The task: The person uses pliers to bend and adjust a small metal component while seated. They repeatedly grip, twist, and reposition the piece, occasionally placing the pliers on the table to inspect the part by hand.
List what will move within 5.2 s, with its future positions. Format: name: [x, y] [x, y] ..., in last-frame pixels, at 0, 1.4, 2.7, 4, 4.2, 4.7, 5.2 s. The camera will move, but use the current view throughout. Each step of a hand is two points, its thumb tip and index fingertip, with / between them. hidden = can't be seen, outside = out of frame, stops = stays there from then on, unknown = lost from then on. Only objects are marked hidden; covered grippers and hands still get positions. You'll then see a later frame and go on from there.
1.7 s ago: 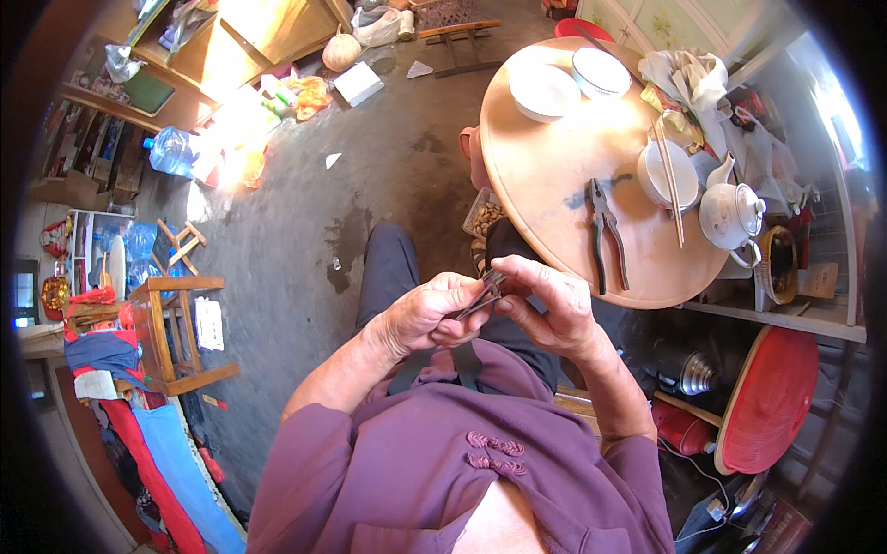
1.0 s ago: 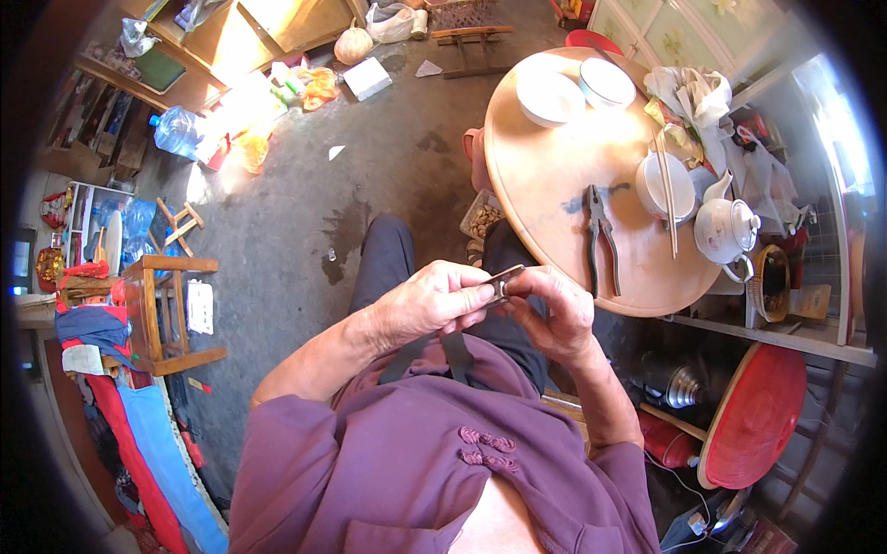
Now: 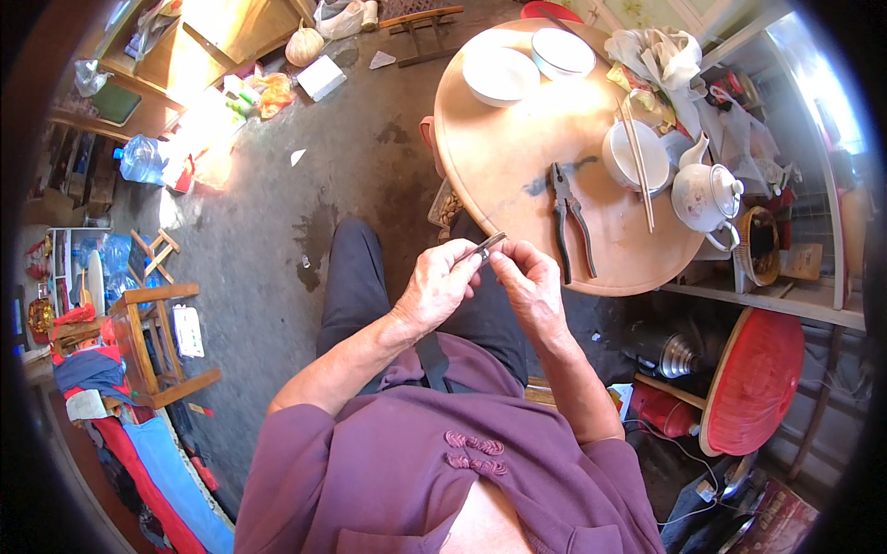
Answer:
pliers with red and black handles: [567, 211] [581, 222] [489, 313] [483, 308] [485, 309] [499, 296] [508, 299]
metal nail clipper body: [480, 258] [461, 230] [426, 238] [429, 252] [430, 248] [431, 255] [432, 267]
flat metal nail clipper lever: [489, 244] [469, 214] [435, 219] [443, 238] [444, 233] [449, 244] [447, 260]
left hand: [480, 254]/[488, 262] [459, 229]/[468, 243] [424, 233]/[431, 247] [428, 253]/[434, 265] [429, 251]/[429, 265] [431, 255]/[436, 256] [435, 268]/[438, 264]
right hand: [492, 255]/[490, 254] [576, 282]/[569, 259] [503, 374]/[477, 348] [502, 372]/[475, 341] [505, 371]/[478, 342] [525, 358]/[492, 326] [542, 352]/[518, 319]

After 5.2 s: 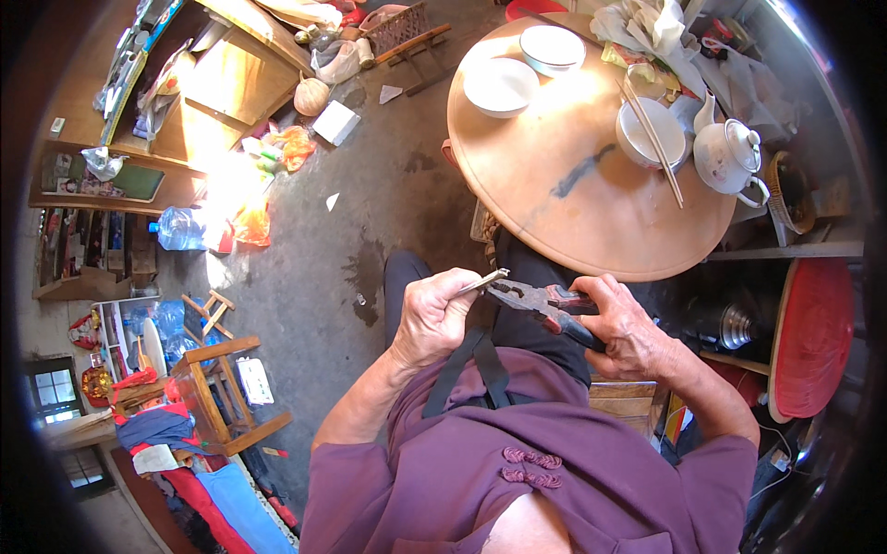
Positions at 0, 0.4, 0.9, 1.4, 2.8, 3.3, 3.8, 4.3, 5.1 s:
pliers with red and black handles: [552, 306] [552, 319] [540, 317] [498, 319] [459, 317] [461, 318] [478, 316] [493, 305] [474, 312]
metal nail clipper body: [475, 289] [478, 303] [468, 309] [424, 320] [396, 310] [400, 300] [409, 293] stops
flat metal nail clipper lever: [488, 280] [490, 294] [480, 297] [435, 308] [405, 296] [408, 287] [416, 277] [421, 280] [418, 283]
left hand: [477, 289]/[480, 286] [478, 301]/[481, 297] [470, 311]/[474, 306] [428, 319]/[431, 314] [395, 313]/[395, 320] [402, 308]/[407, 314] [411, 297]/[418, 304] [413, 301]/[421, 310] [415, 303]/[418, 312]
right hand: [595, 350]/[566, 323] [590, 357]/[572, 336] [585, 356]/[579, 337] [551, 347]/[544, 329] [519, 345]/[495, 339] [524, 350]/[509, 345] [539, 353]/[530, 350] [561, 350]/[537, 348] [535, 352]/[528, 352]

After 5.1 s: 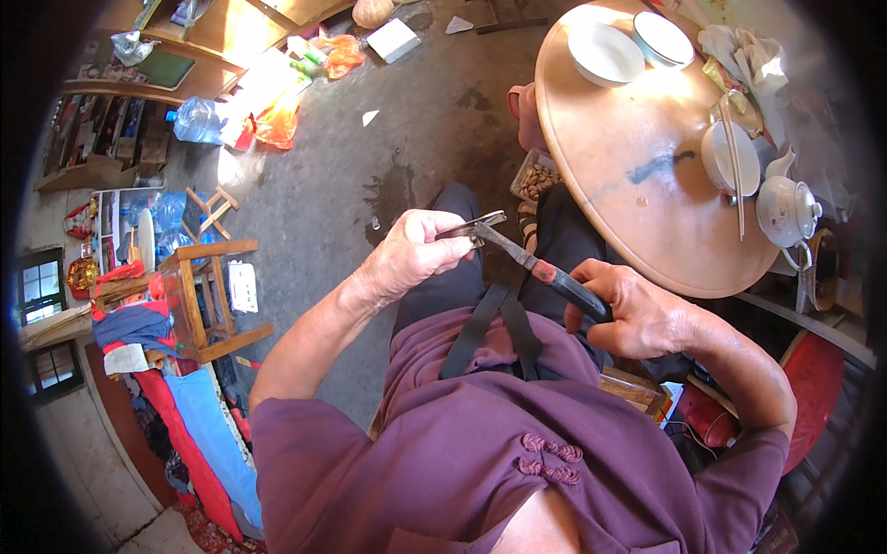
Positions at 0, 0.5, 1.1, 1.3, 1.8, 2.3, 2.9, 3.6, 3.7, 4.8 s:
pliers with red and black handles: [547, 274] [589, 252] [645, 239] [637, 241] [636, 238] [644, 233] [669, 192] [696, 205] stops
metal nail clipper body: [470, 238] [523, 204] [601, 193] [594, 200] [593, 200] [596, 195] [609, 198] [614, 230] [612, 230] [622, 216]
flat metal nail clipper lever: [481, 223] [539, 188] [616, 186] [608, 195] [608, 193] [607, 186] [624, 189] hidden hidden [648, 210]
left hand: [474, 244]/[471, 254] [527, 212]/[520, 225] [608, 195]/[601, 205] [599, 202]/[595, 213] [595, 202]/[593, 213] [601, 200]/[595, 211] [615, 204]/[608, 214] [630, 234]/[609, 244] [628, 233]/[609, 244] [622, 219]/[608, 234]
right hand: [592, 334]/[582, 332] [620, 316]/[617, 314] [651, 283]/[651, 285] [645, 287]/[645, 288] [647, 280]/[645, 279] [650, 278]/[646, 279] [657, 231]/[673, 221] [614, 211]/[613, 217] [613, 214]/[611, 218] [671, 222]/[653, 207]

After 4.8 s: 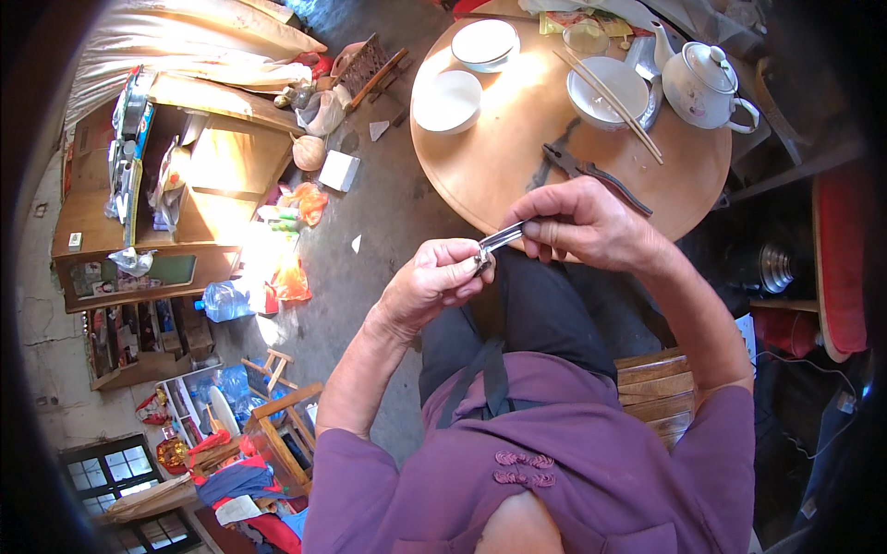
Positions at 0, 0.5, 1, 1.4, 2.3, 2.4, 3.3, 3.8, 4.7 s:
metal nail clipper body: [481, 258] [474, 291] [456, 283] [399, 265] [404, 286] [408, 285] [401, 266] [405, 254] [447, 276]
flat metal nail clipper lever: [503, 235] [479, 257] [463, 258] [431, 201] [410, 239] [412, 238] [403, 241] [411, 222] [442, 228]
left hand: [478, 262]/[490, 274] [472, 290]/[476, 310] [450, 289]/[463, 301] [397, 263]/[416, 267] [402, 282]/[398, 273] [404, 280]/[400, 272] [404, 264]/[385, 256] [401, 258]/[388, 243] [449, 286]/[442, 277]
right hand: [527, 230]/[507, 229] [487, 254]/[475, 246] [471, 248]/[468, 250] [451, 230]/[426, 227] [422, 293]/[414, 277] [425, 287]/[415, 274] [410, 272]/[410, 274] [417, 255]/[418, 257] [455, 274]/[448, 266]

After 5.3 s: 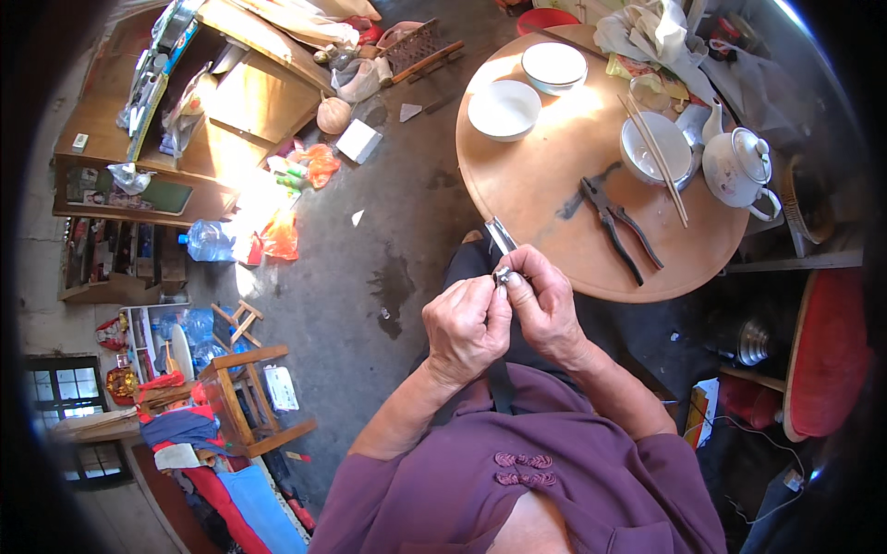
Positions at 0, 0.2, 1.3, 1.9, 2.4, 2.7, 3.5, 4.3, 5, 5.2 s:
metal nail clipper body: [500, 277] [501, 268] [453, 273] [424, 251] [415, 239] [429, 237] [426, 228] [434, 208] stops
flat metal nail clipper lever: [500, 237] [511, 228] [453, 235] [434, 226] [443, 260] [448, 253] [451, 239] [456, 218] [447, 218] [451, 212]
left hand: [501, 286]/[494, 288] [499, 274]/[495, 274] [446, 276]/[444, 247] [411, 257]/[404, 229] [415, 247]/[405, 219] [431, 246]/[416, 214] [423, 234]/[418, 212] [434, 220]/[428, 196] [429, 214]/[426, 191] [425, 213]/[427, 194]
right hand: [507, 279]/[504, 274] [505, 268]/[503, 266] [456, 274]/[452, 275] [446, 262]/[433, 243] [459, 265]/[445, 254] [463, 256]/[447, 242] [458, 245]/[460, 245] [484, 240]/[461, 207] [482, 245]/[447, 201] [486, 244]/[448, 200]

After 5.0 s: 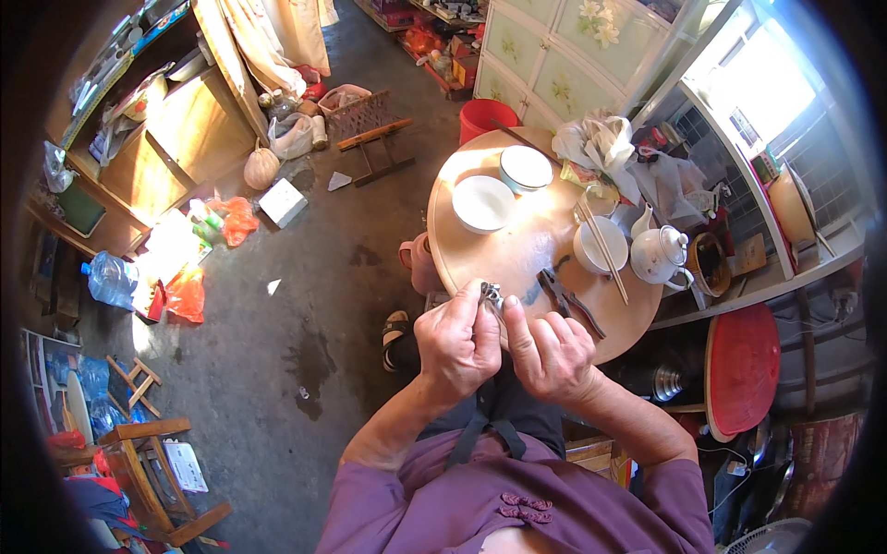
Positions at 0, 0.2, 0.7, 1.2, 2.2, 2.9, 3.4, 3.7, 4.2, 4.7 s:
metal nail clipper body: [489, 292] [492, 293] [500, 291] [521, 309] [461, 400] [436, 409] [444, 425] [452, 419] stops
flat metal nail clipper lever: [500, 306] [506, 301] [515, 299] [543, 294] [461, 388] [433, 401] [439, 415] [450, 408] stops
left hand: [486, 302]/[487, 281] [488, 301]/[489, 284] [499, 301]/[500, 287] [513, 315]/[522, 297] [460, 406]/[456, 410] [430, 413]/[433, 410] [436, 429]/[436, 428] [445, 421]/[444, 418] stops
right hand: [523, 329]/[514, 293] [528, 328]/[517, 292] [538, 317]/[533, 283] [535, 312]/[529, 297] [467, 397]/[471, 400] [441, 410]/[446, 408] [445, 425]/[451, 423] [454, 417]/[457, 415] stops

